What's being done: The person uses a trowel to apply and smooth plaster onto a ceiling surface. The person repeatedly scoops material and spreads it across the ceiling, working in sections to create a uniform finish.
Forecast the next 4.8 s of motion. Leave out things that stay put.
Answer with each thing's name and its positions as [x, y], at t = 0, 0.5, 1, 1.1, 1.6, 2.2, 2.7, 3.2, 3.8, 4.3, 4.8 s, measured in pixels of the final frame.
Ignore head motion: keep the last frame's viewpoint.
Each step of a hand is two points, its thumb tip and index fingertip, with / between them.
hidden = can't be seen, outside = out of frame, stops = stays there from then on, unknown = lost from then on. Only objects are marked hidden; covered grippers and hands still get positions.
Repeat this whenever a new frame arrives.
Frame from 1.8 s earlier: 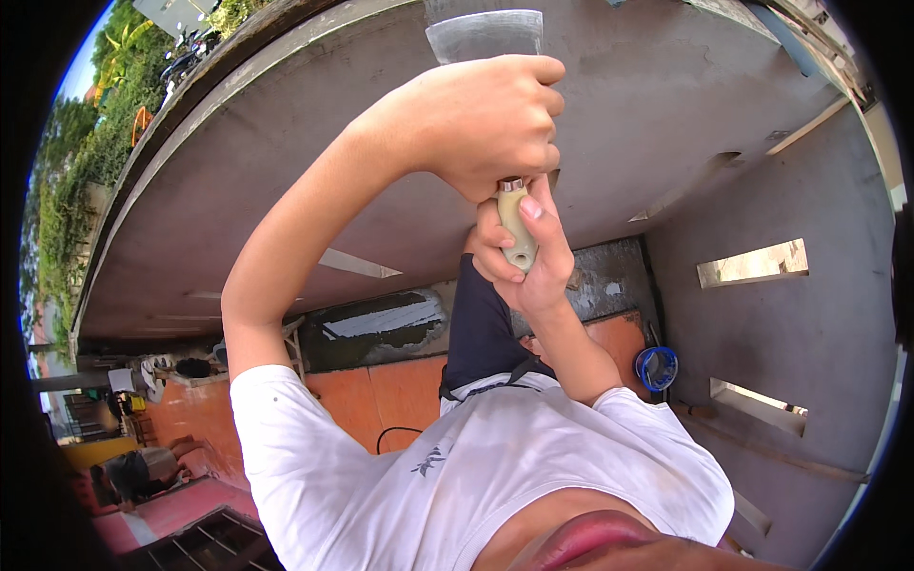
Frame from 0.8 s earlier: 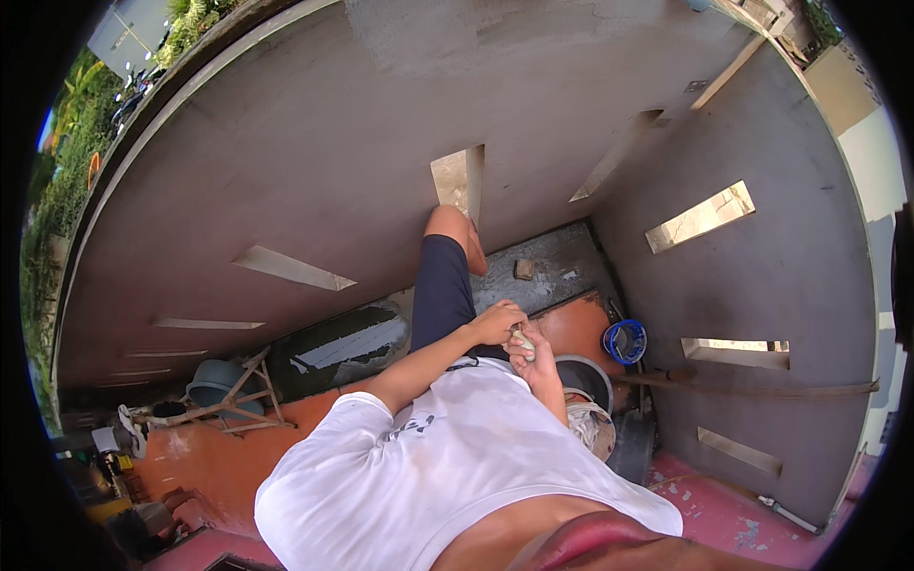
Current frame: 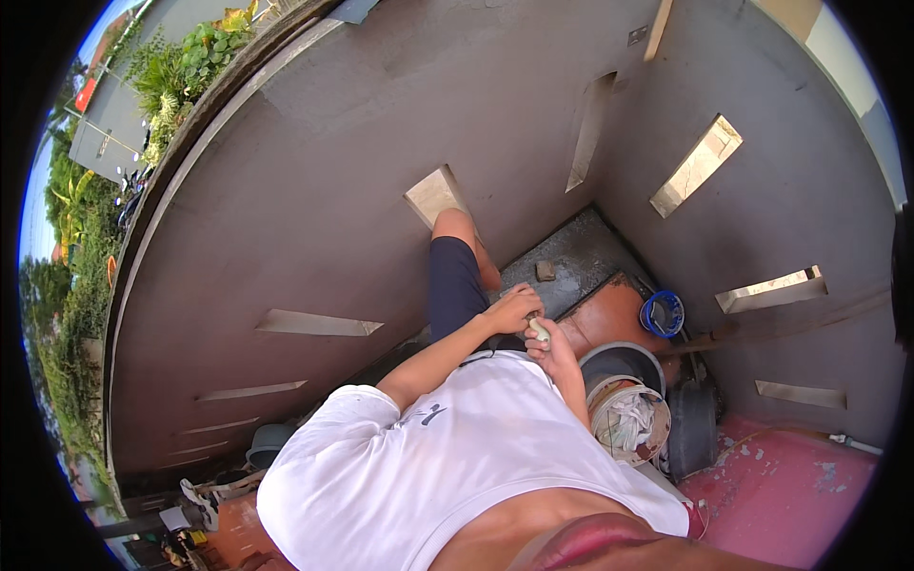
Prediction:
metal putty knife with cream handle: [536, 324] [456, 196] [410, 147] [410, 141] [404, 138] [415, 129] [393, 136] [400, 136] [397, 142] [378, 157] [377, 155]
left hand: [530, 327]/[536, 318] [450, 224]/[424, 193] [391, 146]/[438, 138] [390, 146]/[437, 139] [383, 141]/[431, 137] [397, 135]/[444, 132] [378, 143]/[422, 134] [379, 140]/[422, 138] [380, 145]/[418, 152] [364, 154]/[401, 173] [365, 154]/[402, 178]
right hand: [537, 319]/[536, 322] [477, 220]/[467, 196] [435, 163]/[422, 155] [433, 160]/[419, 153] [432, 157]/[423, 148] [441, 146]/[439, 135] [416, 150]/[410, 143] [430, 153]/[424, 150] [426, 157]/[417, 154] [404, 180]/[394, 184] [401, 181]/[399, 186]

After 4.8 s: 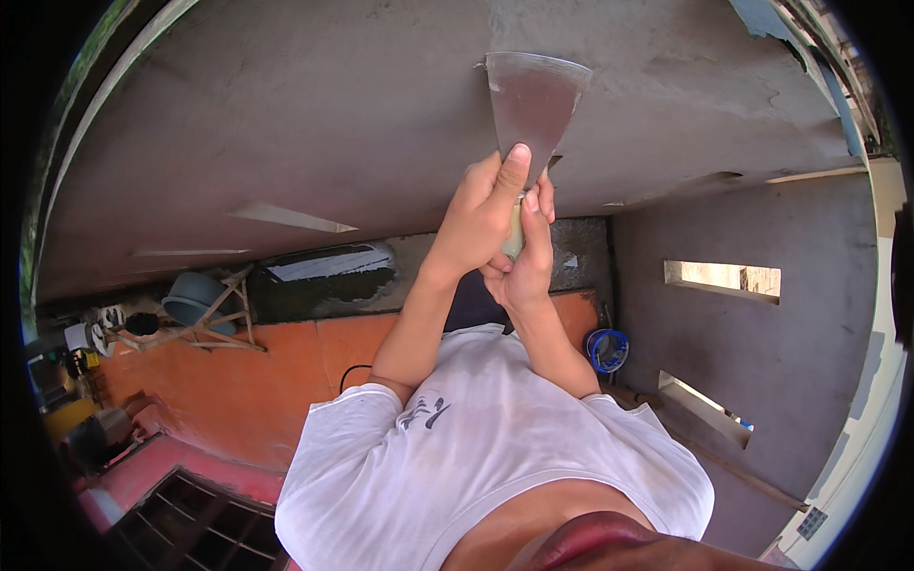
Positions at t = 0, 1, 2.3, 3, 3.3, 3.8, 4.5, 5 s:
metal putty knife with cream handle: [524, 143] [520, 154] [517, 135] [521, 125] [520, 116] [517, 122] [518, 92] [532, 60]
left hand: [522, 145]/[535, 196] [511, 139]/[553, 189] [510, 120]/[546, 187] [516, 115]/[553, 179] [517, 103]/[555, 174] [510, 103]/[552, 175] [512, 65]/[559, 143] [519, 31]/[568, 119]
right hand: [531, 198]/[522, 198] [514, 214]/[494, 213] [506, 211]/[502, 181] [512, 207]/[510, 162] [508, 207]/[504, 174] [508, 204]/[509, 190] [514, 185]/[505, 191] [527, 164]/[514, 175]

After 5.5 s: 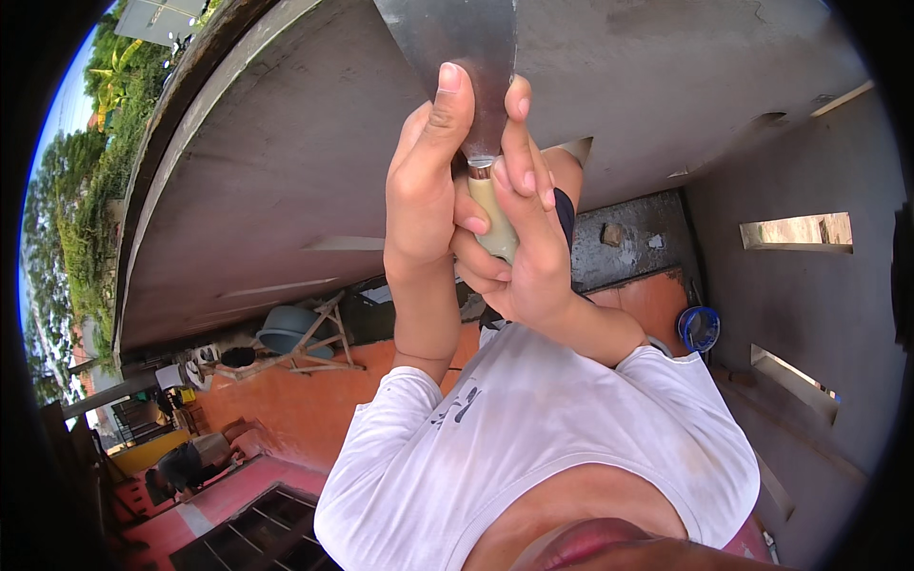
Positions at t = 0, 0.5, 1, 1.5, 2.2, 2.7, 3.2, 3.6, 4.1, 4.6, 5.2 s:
metal putty knife with cream handle: [476, 89] [479, 93] [491, 105] [479, 100] [524, 114] [631, 260] [639, 291] [655, 311] [647, 297] [546, 197] [518, 140]
left hand: [427, 69]/[528, 116] [434, 69]/[530, 105] [456, 69]/[521, 98] [436, 66]/[519, 94] [504, 103]/[564, 135] [632, 254]/[640, 279] [645, 279]/[645, 304] [661, 312]/[660, 321] [648, 286]/[637, 318] [539, 237]/[545, 230] [523, 211]/[477, 157]
right hand: [507, 168]/[482, 199] [510, 160]/[500, 178] [516, 156]/[497, 188] [514, 153]/[490, 198] [559, 170]/[531, 180] [637, 283]/[617, 277] [658, 342]/[627, 346] [644, 341]/[633, 336] [666, 312]/[645, 282] [547, 209]/[555, 167] [570, 104]/[543, 117]

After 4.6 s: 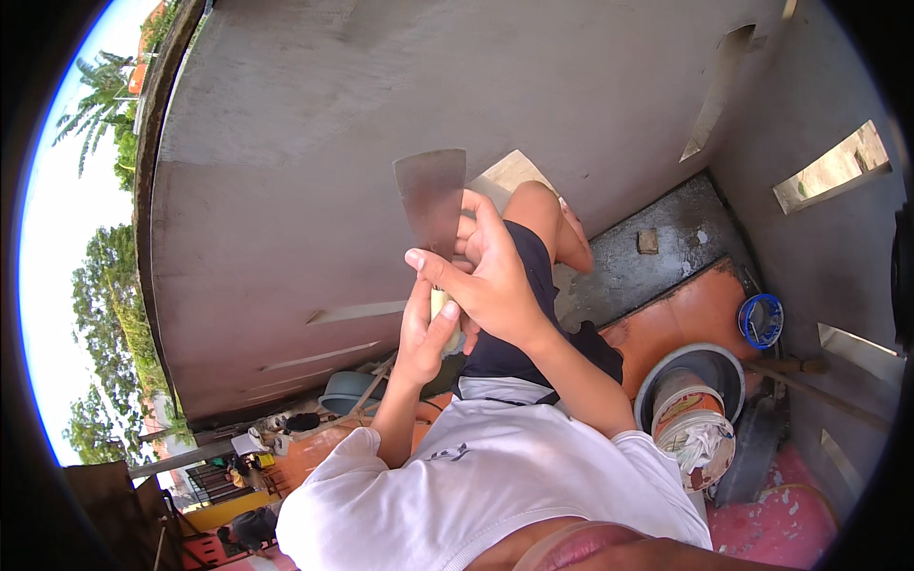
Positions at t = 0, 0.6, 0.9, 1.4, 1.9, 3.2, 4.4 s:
metal putty knife with cream handle: [437, 243] [364, 200] [369, 205] [374, 187] [381, 179] [416, 131] [450, 79]
left hand: [442, 288]/[467, 276] [386, 271]/[364, 223] [391, 281]/[372, 237] [394, 270]/[383, 226] [403, 262]/[374, 219] [428, 241]/[407, 204] [478, 177]/[463, 151]
right hand: [420, 260]/[436, 207] [381, 142]/[376, 167] [386, 144]/[389, 172] [393, 117]/[399, 159] [404, 109]/[372, 136] [449, 57]/[422, 98] [508, 9]/[455, 43]

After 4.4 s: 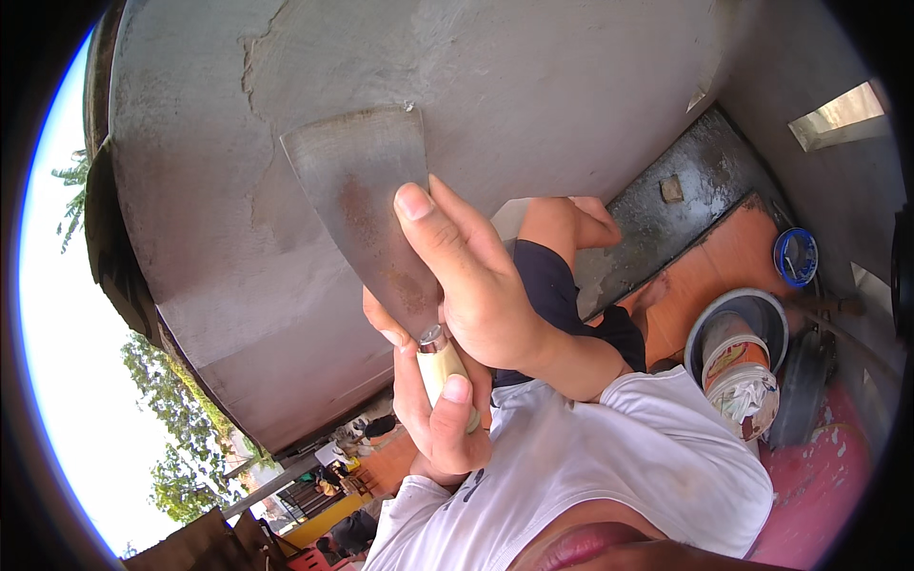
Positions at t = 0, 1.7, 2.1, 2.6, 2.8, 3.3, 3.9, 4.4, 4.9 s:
metal putty knife with cream handle: [401, 274] [467, 258] [477, 216] [497, 173] [504, 183] [507, 177] [674, 50] [622, 237] [636, 265]
left hand: [457, 373]/[444, 298] [527, 341]/[496, 262] [536, 317]/[508, 239] [551, 291]/[520, 210] [567, 295]/[527, 207] [570, 293]/[537, 209] [721, 154]/[682, 120] [601, 276]/[607, 247] [606, 284]/[615, 265]
right hand: [426, 173]/[389, 227] [465, 127]/[424, 193] [482, 79]/[437, 154] [512, 31]/[453, 103] [520, 27]/[451, 90] [505, 16]/[463, 97] outside [644, 248]/[633, 254] [633, 343]/[639, 351]

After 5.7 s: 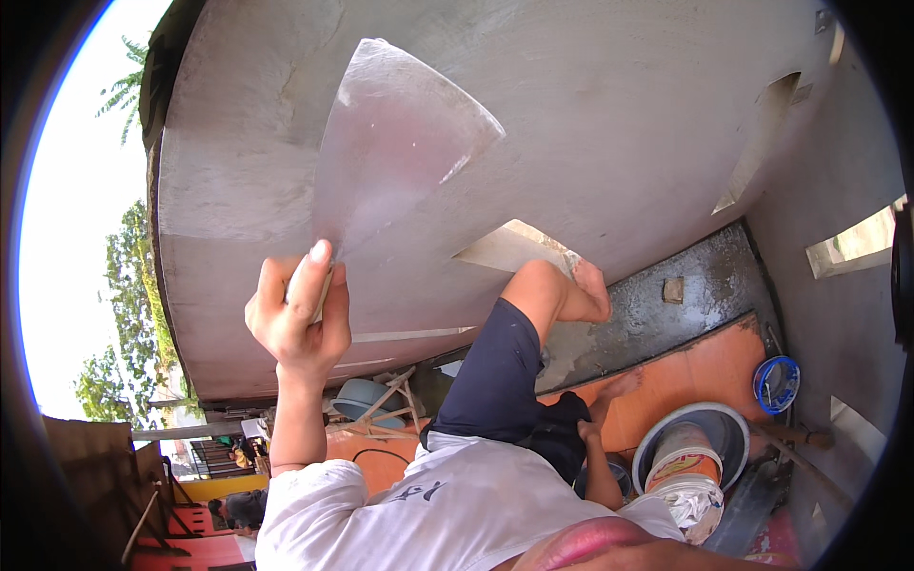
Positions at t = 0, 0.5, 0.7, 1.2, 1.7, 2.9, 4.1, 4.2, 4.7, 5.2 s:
metal putty knife with cream handle: [363, 207] [389, 234] [420, 201] [374, 219] [581, 155] [387, 210] [426, 200] [435, 187] [479, 167] [483, 181]
left hand: [331, 270]/[329, 239] [350, 287]/[374, 250] [373, 270]/[402, 222] [339, 288]/[353, 242] [543, 216]/[558, 142] [394, 305]/[422, 256] [436, 301]/[459, 239] [446, 283]/[471, 225] [497, 271]/[508, 204] [508, 274]/[524, 210]
right hand: [584, 415]/[595, 420] [584, 422]/[594, 426] [586, 421]/[595, 424] [590, 422]/[597, 426] [594, 427]/[596, 432] [318, 150]/[330, 122] [374, 114]/[363, 106] [383, 101]/[370, 92] [390, 128]/[380, 119] [405, 131]/[400, 118]

